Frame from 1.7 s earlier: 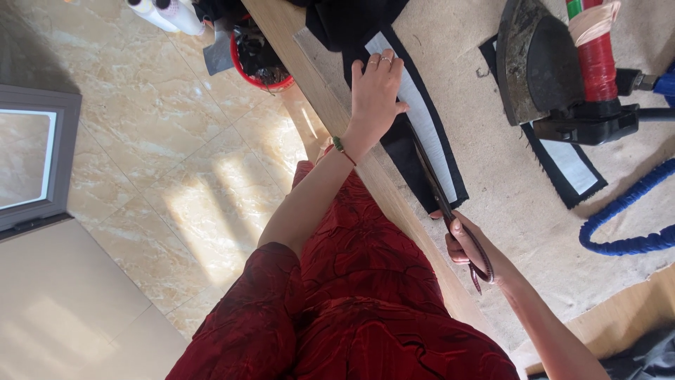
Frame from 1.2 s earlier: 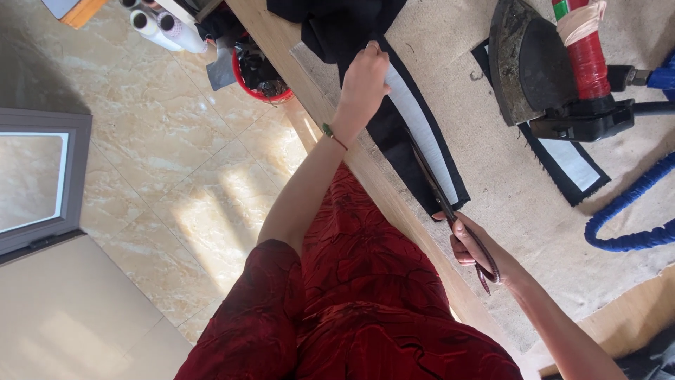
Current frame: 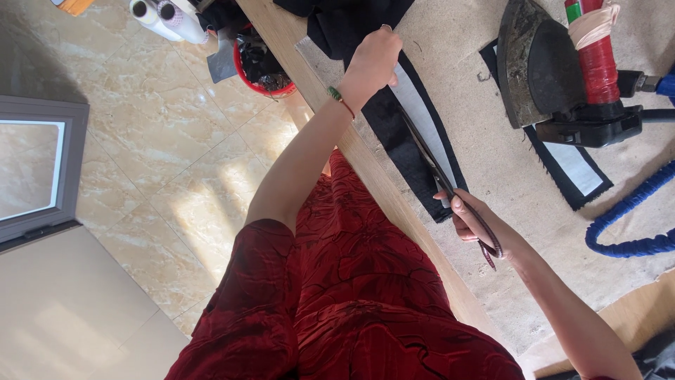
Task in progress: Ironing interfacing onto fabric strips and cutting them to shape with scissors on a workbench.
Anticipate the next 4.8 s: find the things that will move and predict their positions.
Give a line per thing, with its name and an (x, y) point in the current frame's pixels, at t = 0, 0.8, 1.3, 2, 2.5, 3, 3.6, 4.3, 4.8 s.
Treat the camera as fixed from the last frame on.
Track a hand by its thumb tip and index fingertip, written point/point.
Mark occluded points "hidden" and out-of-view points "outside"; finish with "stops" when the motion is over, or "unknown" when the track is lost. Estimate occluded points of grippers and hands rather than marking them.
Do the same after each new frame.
large tailor's scissors: (444, 185) (433, 156) (432, 148) (424, 131) (418, 125) (418, 127) (418, 195) (355, 178) (336, 190)
left hand: (391, 88)/(389, 69) (388, 71)/(391, 66) (401, 52)/(387, 58) (401, 39)/(398, 51) (402, 37)/(398, 48) (401, 36)/(393, 50) (393, 128)/(392, 123) (366, 152)/(371, 144) (390, 145)/(396, 137)
right hand: (453, 204)/(432, 201) (442, 175)/(423, 175) (440, 162)/(421, 166) (429, 146)/(419, 153) (422, 136)/(409, 144) (417, 136)/(405, 146) (424, 219)/(398, 207) (344, 204)/(336, 183) (321, 211)/(319, 188)

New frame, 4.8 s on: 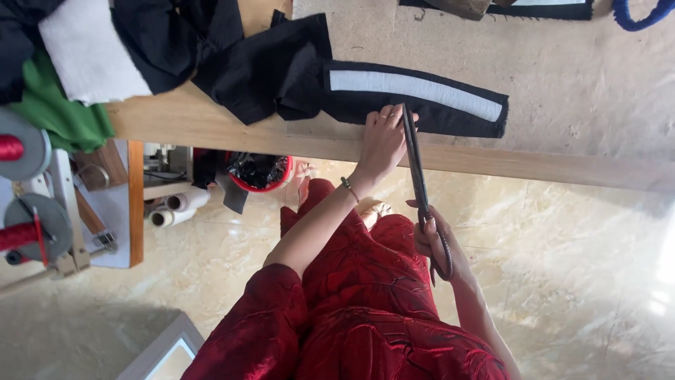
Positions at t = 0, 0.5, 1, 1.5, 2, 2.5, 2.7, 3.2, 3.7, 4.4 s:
large tailor's scissors: (421, 195) (344, 199) (330, 170) (327, 170) (323, 155) (323, 146) (324, 146) (336, 159) (514, 146) (560, 132)
left hand: (417, 128)/(414, 119) (306, 118)/(311, 103) (308, 105)/(311, 103) (306, 103)/(309, 102) (307, 105)/(310, 104) (308, 106)/(311, 105) (308, 106)/(311, 105) (310, 112)/(308, 102) (442, 90)/(431, 79) (475, 107)/(436, 84)
right hand: (429, 219)/(406, 207) (348, 221)/(337, 213) (327, 193)/(320, 187) (317, 196)/(325, 188) (321, 168)/(310, 174) (320, 156)/(313, 163) (321, 155)/(312, 162) (341, 177)/(328, 183) (542, 161)/(495, 164) (598, 133)/(546, 154)

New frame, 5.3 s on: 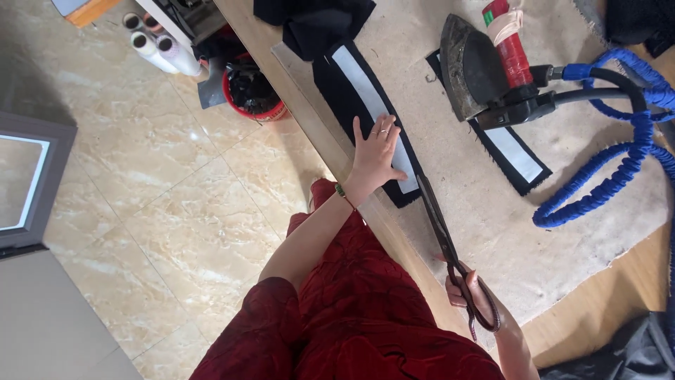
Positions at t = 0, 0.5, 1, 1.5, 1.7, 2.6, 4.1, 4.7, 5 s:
large tailor's scissors: (446, 245) (465, 261) (460, 259) (446, 243) (445, 243) (442, 233) (434, 214) stops
left hand: (407, 180)/(397, 131) (407, 183)/(397, 130) (408, 182)/(398, 130) (405, 178)/(398, 133) (405, 179)/(398, 133) (400, 156)/(399, 131) stops
right hand: (473, 273)/(433, 255) (486, 278)/(446, 257) (477, 274)/(442, 260) (458, 259)/(436, 250) (455, 259)/(432, 251) (445, 246)/(428, 241) (433, 226)/(426, 225) (434, 220)/(423, 223) (433, 221)/(425, 223)

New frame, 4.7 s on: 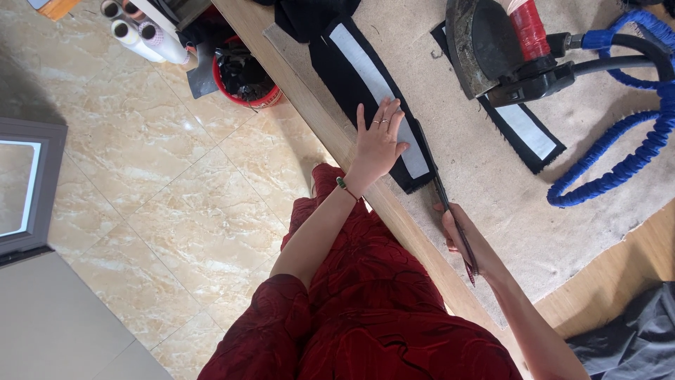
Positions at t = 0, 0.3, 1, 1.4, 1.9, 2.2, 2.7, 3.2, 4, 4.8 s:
large tailor's scissors: (443, 197) (444, 197) (443, 194) (442, 190) (442, 186) (450, 173) (433, 147) (461, 154) (431, 132) (428, 129)
left hand: (408, 141)/(403, 116) (408, 142)/(402, 118) (409, 143)/(402, 119) (409, 143)/(402, 120) (409, 143)/(402, 120) (398, 111)/(398, 97) (376, 78)/(352, 47) (378, 86)/(359, 47) (375, 85)/(370, 52) (375, 86)/(372, 55)
right hand: (445, 209)/(433, 210) (444, 209)/(434, 211) (443, 204)/(434, 206) (440, 200)/(435, 203) (445, 196)/(431, 200) (452, 186)/(440, 185) (433, 162)/(422, 154) (472, 167)/(450, 163) (434, 140)/(425, 144) (428, 136)/(420, 142)

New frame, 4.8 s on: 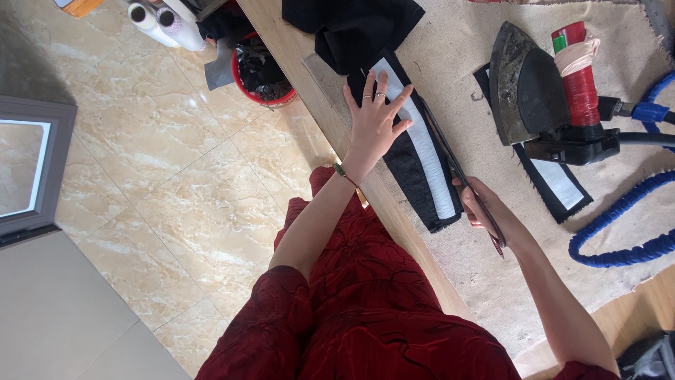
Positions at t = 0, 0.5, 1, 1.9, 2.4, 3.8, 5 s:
large tailor's scissors: (460, 174) (459, 171) (457, 163) (451, 151) (450, 145) (441, 123) (501, 242)
left hand: (409, 121)/(409, 90) (409, 122)/(402, 84) (409, 123)/(397, 81) (410, 123)/(392, 80) (413, 124)/(393, 77) (415, 124)/(389, 75) (385, 80)/(375, 49)
right hand: (461, 185)/(449, 184) (460, 182)/(449, 180) (455, 175)/(447, 173) (449, 164)/(444, 162) (451, 160)/(440, 160) (439, 131)/(432, 138) (481, 265)/(509, 256)

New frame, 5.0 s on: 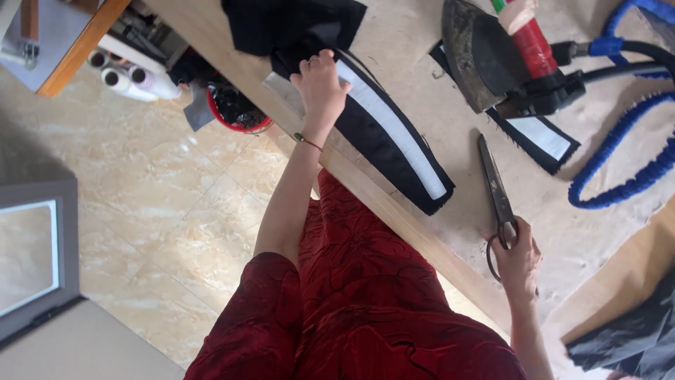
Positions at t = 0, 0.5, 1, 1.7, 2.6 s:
large tailor's scissors: (502, 209) (498, 210) (495, 212) (506, 193) (506, 193)
black fabric strip with white interfacing: (395, 127) (418, 153) (424, 162) (523, 246) outside
left hand: (348, 83)/(330, 56) (399, 138)/(404, 127) (406, 135)/(384, 118) (537, 214)/(534, 199) (517, 238)/(509, 227)
right hand: (487, 236)/(513, 221) (488, 240)/(513, 220) (485, 241)/(508, 218) (494, 242)/(499, 256) outside

